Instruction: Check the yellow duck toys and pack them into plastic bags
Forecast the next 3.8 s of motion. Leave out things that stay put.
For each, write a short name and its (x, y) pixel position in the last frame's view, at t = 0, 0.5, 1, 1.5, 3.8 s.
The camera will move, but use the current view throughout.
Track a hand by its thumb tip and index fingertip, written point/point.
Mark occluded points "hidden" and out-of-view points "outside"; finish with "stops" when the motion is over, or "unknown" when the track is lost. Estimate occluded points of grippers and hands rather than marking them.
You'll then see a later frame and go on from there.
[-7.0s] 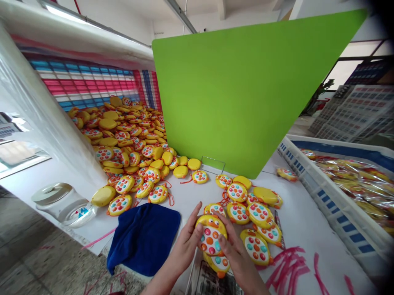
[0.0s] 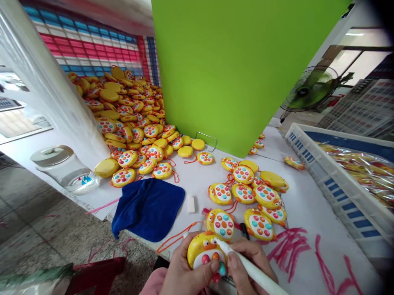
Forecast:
yellow duck toy: (207, 254) (208, 255) (208, 255) (207, 251) (240, 206)
white marker pen: hidden hidden (260, 270) (247, 259) (272, 255)
left hand: (219, 262)/(211, 239) (219, 262)/(212, 239) (220, 261)/(213, 239) (219, 264)/(209, 228) (206, 277)/(227, 237)

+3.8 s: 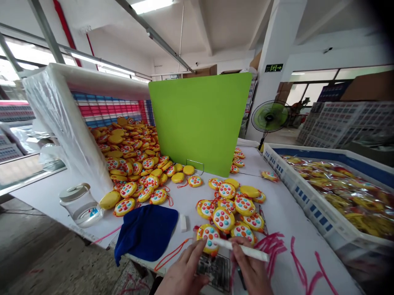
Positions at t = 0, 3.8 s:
left hand: (195, 280)/(207, 240) (168, 233)/(174, 227)

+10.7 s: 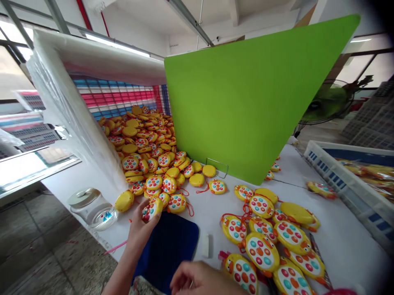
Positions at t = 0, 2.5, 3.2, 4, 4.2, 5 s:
yellow duck toy: (151, 211) (215, 246) (254, 213) (241, 209) stops
yellow duck toy: (177, 203) (177, 203) (185, 203) (214, 231) (214, 233) (267, 232)
left hand: (161, 210)/(150, 200) (217, 247)/(210, 217) (189, 209)/(191, 197) (223, 249)/(208, 209) (212, 231)/(207, 208) (169, 205)/(166, 195)
right hand: outside/(169, 289) (224, 238)/(221, 217) (251, 225)/(249, 225) (231, 226)/(224, 214) (227, 228)/(222, 213) (249, 228)/(251, 213)

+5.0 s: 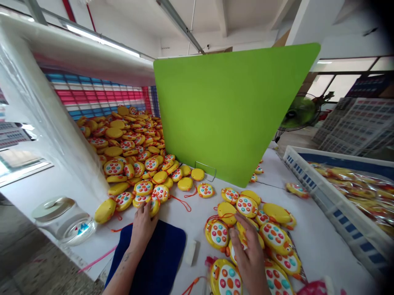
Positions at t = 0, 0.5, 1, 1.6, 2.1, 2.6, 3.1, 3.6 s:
yellow duck toy: (249, 236) (239, 238) stops
yellow duck toy: (151, 208) (192, 224) (202, 241) (203, 243) (212, 235) (254, 217) (248, 220) (248, 220)
yellow duck toy: (161, 193) (161, 193) (161, 193) (161, 193) (161, 193) (162, 201) (209, 230) (207, 241)
left hand: (155, 212)/(152, 201) (183, 216)/(194, 213) (195, 232)/(198, 219) (201, 243)/(197, 219) (206, 225)/(211, 219) (169, 205)/(168, 195) (205, 229)/(205, 216) (216, 260)/(203, 216)
right hand: (233, 232)/(236, 216) (200, 248)/(206, 219) (217, 231)/(212, 223) (216, 239)/(211, 221) (217, 230)/(217, 216) (232, 235)/(231, 248) (208, 238)/(210, 216) (220, 233)/(216, 220)

